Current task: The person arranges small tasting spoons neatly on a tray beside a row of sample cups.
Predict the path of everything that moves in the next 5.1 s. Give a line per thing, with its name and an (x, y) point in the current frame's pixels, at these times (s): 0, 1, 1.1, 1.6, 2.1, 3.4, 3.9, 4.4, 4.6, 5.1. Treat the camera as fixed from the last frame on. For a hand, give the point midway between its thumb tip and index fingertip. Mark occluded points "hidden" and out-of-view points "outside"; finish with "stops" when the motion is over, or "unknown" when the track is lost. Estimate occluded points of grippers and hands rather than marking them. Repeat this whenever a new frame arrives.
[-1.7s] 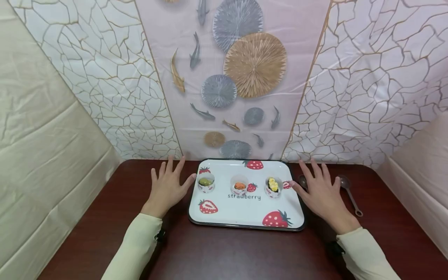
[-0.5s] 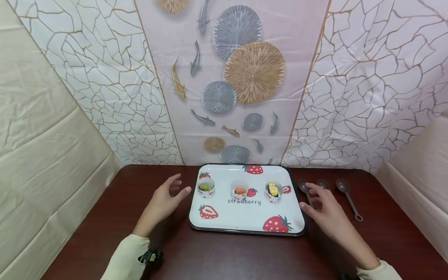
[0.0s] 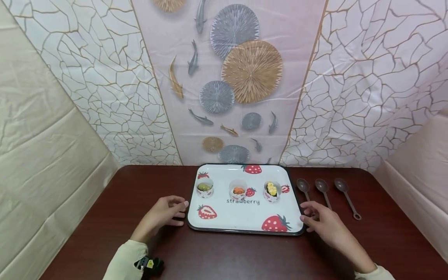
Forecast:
right hand: (304, 210) (305, 212) (306, 212) (320, 205) (316, 204) (313, 214) (310, 212) (309, 209) (312, 208) (309, 205)

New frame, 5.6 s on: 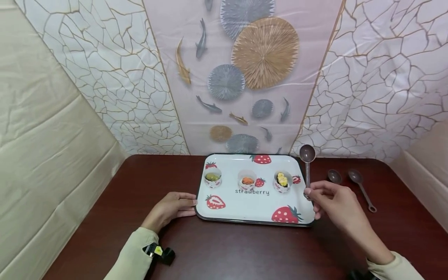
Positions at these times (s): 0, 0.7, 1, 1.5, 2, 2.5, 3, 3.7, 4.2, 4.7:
brown plastic spoon: (307, 169) (290, 161) (280, 159) (265, 158) (253, 161) (245, 164) (235, 165) (229, 173) (229, 181) (233, 182)
right hand: (308, 187) (293, 178) (281, 177) (267, 176) (258, 179) (245, 185) (237, 185) (231, 191) (231, 197) (231, 198)

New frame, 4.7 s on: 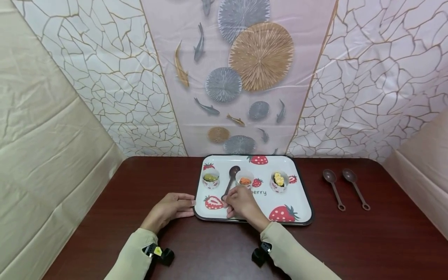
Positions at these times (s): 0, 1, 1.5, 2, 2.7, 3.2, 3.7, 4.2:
right hand: (229, 198) (229, 198) (230, 199) (231, 200) (235, 198) (264, 196) (299, 185) (322, 185)

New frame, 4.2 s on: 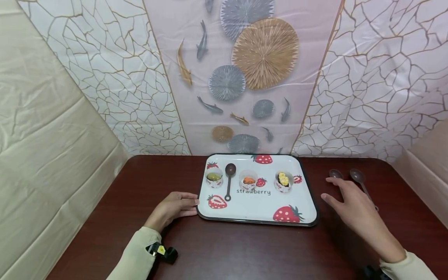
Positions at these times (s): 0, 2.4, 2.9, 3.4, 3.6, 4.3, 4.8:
brown plastic spoon: (337, 176) (340, 188) (345, 182) (338, 171) (333, 168) (307, 164) (292, 164)
right hand: (328, 186) (348, 201) (348, 195) (339, 188) (335, 186) (313, 184) (297, 183)

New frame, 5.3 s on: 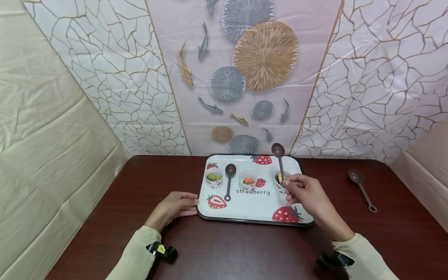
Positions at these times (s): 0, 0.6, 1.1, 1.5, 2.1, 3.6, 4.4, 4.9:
brown plastic spoon: (281, 163) (274, 165) (269, 168) (266, 170) (264, 176) (264, 181) stops
right hand: (286, 183) (280, 185) (275, 188) (272, 190) (272, 195) stops

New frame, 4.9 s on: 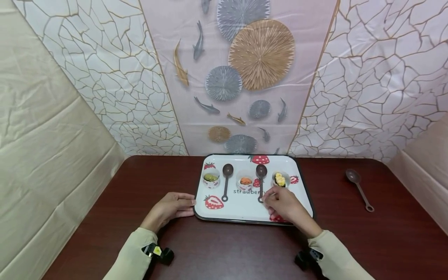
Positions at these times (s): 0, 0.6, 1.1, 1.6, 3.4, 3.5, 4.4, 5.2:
brown plastic spoon: (359, 188) (359, 188) (359, 188) (359, 188) hidden hidden (350, 180) (323, 175)
right hand: (268, 198) (279, 192) (293, 189) (326, 188) unknown

